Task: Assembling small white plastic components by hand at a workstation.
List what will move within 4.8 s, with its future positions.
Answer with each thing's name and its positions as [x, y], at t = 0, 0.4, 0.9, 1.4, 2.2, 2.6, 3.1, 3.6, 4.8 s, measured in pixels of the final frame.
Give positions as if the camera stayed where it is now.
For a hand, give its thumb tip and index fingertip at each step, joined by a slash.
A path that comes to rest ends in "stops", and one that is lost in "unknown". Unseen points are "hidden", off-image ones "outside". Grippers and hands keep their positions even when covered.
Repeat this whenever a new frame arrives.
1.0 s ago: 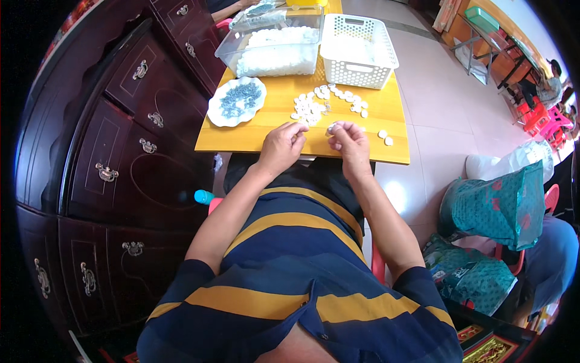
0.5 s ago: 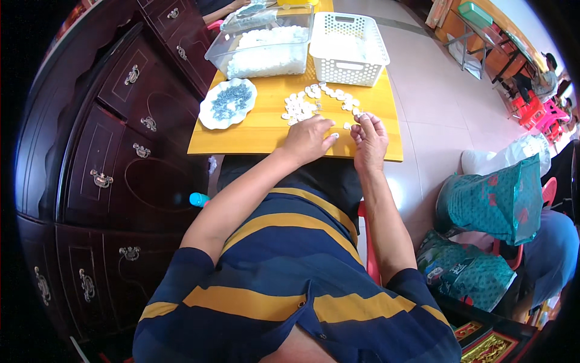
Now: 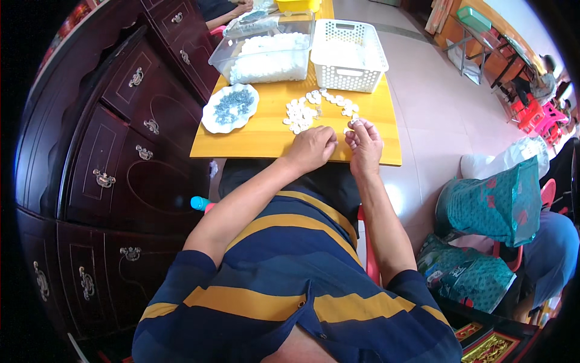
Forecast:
small white plastic piece with metal insert: [354, 123] [341, 124] [321, 132] [311, 139] [309, 142] [309, 143] [310, 139] [307, 139] [370, 118]
left hand: [335, 143]/[330, 140] [344, 155]/[344, 151] [302, 128]/[307, 122] [299, 130]/[304, 125] [299, 133]/[305, 127] [302, 135]/[305, 130] [305, 139]/[307, 131] [309, 145]/[310, 131] [318, 137]/[318, 118]
right hand: [357, 122]/[357, 120] [343, 125]/[344, 123] [326, 130]/[326, 130] [313, 137]/[312, 136] [312, 138]/[311, 139] [310, 140]/[310, 140] [311, 139]/[307, 141] [313, 138]/[309, 139] [374, 117]/[371, 121]

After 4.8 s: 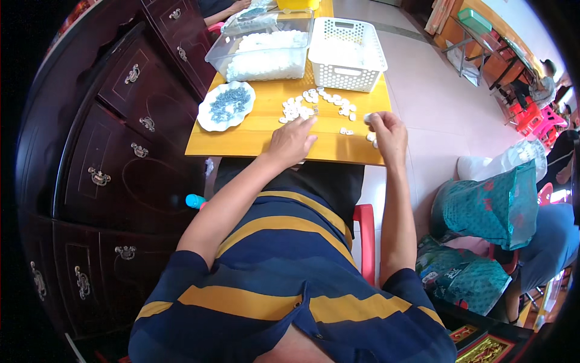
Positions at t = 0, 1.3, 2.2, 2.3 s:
left hand: [316, 136]/[316, 118] [308, 131]/[309, 127] [310, 137]/[309, 138] [310, 137]/[309, 137]
right hand: [372, 118]/[369, 122] [356, 129]/[358, 125] [344, 130]/[346, 128] [341, 131]/[343, 129]

